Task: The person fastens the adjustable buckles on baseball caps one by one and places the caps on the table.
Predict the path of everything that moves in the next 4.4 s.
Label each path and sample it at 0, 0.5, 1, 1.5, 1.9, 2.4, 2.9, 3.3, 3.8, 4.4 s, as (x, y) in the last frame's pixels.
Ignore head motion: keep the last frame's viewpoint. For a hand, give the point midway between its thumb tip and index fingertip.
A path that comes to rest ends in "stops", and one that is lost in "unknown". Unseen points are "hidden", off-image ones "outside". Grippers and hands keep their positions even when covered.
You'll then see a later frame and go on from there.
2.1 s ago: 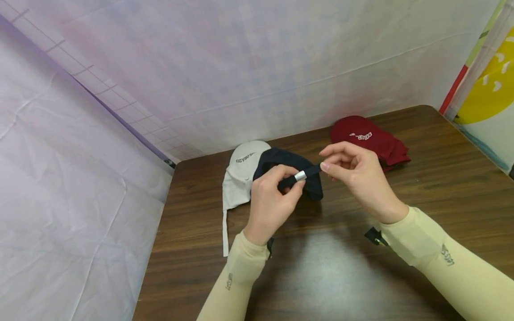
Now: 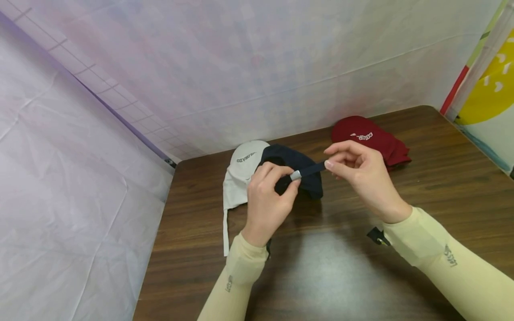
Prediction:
right hand: (324, 158) (324, 158) (325, 158) (326, 157) (329, 153) (307, 161) (291, 174) stops

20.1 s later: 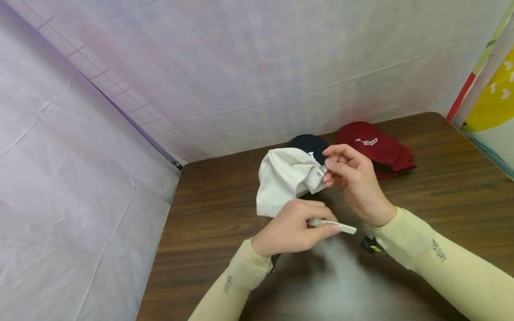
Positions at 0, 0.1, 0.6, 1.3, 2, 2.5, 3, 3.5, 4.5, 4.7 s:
white baseball cap: (286, 179) (286, 179) (286, 174) (283, 175) (280, 174) stops
left hand: (336, 229) (331, 221) (301, 188) (301, 187) (299, 187) (298, 189) (298, 188) (300, 188) (294, 191) (294, 189)
right hand: (323, 159) (323, 159) (320, 163) (316, 165) (311, 168) (309, 170) (309, 172) (306, 175) (301, 177) (302, 176)

